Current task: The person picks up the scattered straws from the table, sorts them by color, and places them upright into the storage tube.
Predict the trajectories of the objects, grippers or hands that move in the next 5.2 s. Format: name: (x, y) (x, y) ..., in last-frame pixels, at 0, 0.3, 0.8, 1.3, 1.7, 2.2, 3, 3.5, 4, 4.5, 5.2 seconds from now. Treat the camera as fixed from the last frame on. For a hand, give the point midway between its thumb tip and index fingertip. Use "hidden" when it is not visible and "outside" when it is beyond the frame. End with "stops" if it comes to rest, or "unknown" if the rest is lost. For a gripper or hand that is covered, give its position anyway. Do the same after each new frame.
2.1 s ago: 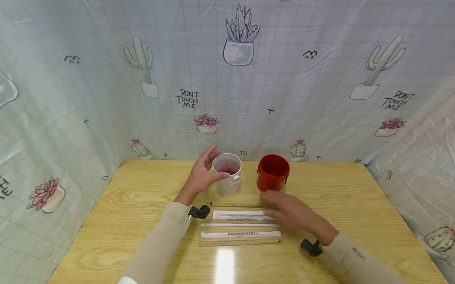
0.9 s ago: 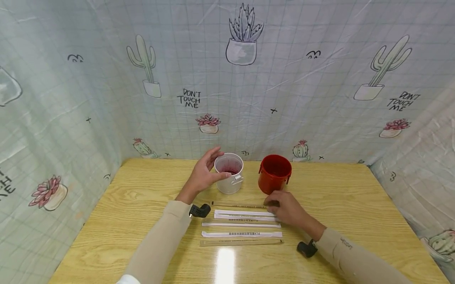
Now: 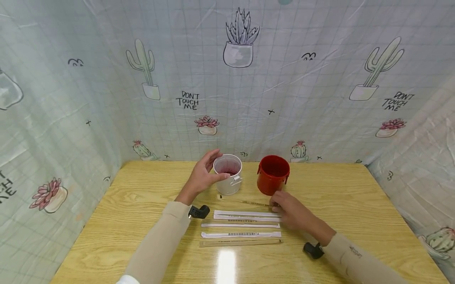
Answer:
brown paper-wrapped straw: (252, 203) (250, 203) (246, 195) (231, 188) (225, 180) (219, 174) (212, 166) (209, 158) (219, 143) (221, 146) (216, 160)
right hand: (271, 210) (269, 208) (259, 201) (247, 195) (242, 189) (234, 181) (225, 173) (222, 169) (223, 165) (225, 166) (232, 169)

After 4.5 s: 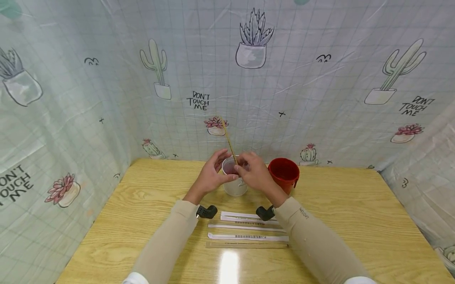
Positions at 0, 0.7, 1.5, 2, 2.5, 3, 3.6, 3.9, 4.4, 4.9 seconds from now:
brown paper-wrapped straw: (230, 147) (224, 160) stops
brown paper-wrapped straw: (246, 222) (246, 222) (246, 222) (246, 222) (246, 222) (248, 223) (248, 226) (248, 221) (245, 207) (235, 200)
right hand: (234, 167) (240, 171) (256, 205) (268, 219) (271, 226) (271, 227) (276, 227) (276, 221) (272, 209) (261, 200)

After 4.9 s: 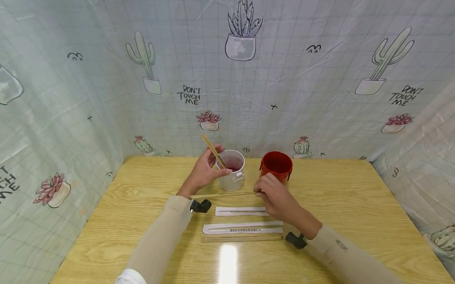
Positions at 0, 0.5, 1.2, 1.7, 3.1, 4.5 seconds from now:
brown paper-wrapped straw: (227, 195) (218, 188) (208, 177) (208, 163) (214, 140) (225, 146)
right hand: (254, 194) (245, 186) (235, 177) (230, 170) (227, 161) (227, 159)

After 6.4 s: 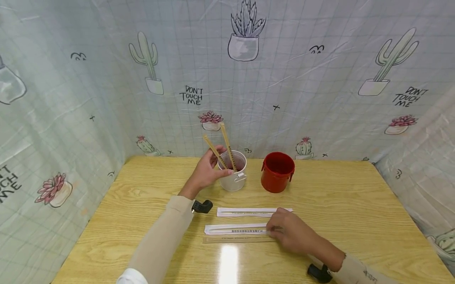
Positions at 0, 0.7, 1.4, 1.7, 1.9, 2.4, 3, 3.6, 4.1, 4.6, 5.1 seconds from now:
brown paper-wrapped straw: (243, 240) (243, 240) (242, 242) (242, 237) (242, 230) (244, 209) (241, 180) (249, 150) (246, 141) (251, 130) (240, 127)
right hand: (267, 236) (267, 241) (267, 240) (269, 237) (271, 233) (269, 218) (260, 201) (257, 180) (252, 171) (247, 160) (238, 156)

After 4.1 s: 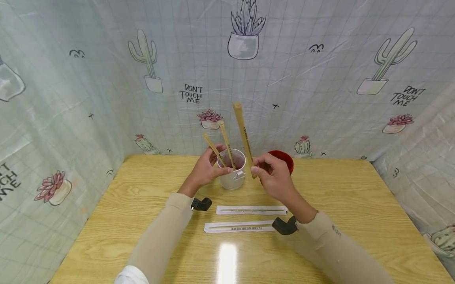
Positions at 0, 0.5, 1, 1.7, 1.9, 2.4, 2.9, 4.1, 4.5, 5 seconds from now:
brown paper-wrapped straw: (245, 140) (250, 129) (239, 126) (231, 136) (228, 140) (217, 152) stops
right hand: (251, 169) (247, 159) (238, 155) (233, 161) (233, 163) (234, 164) (242, 167) (286, 190) (287, 197) (278, 204)

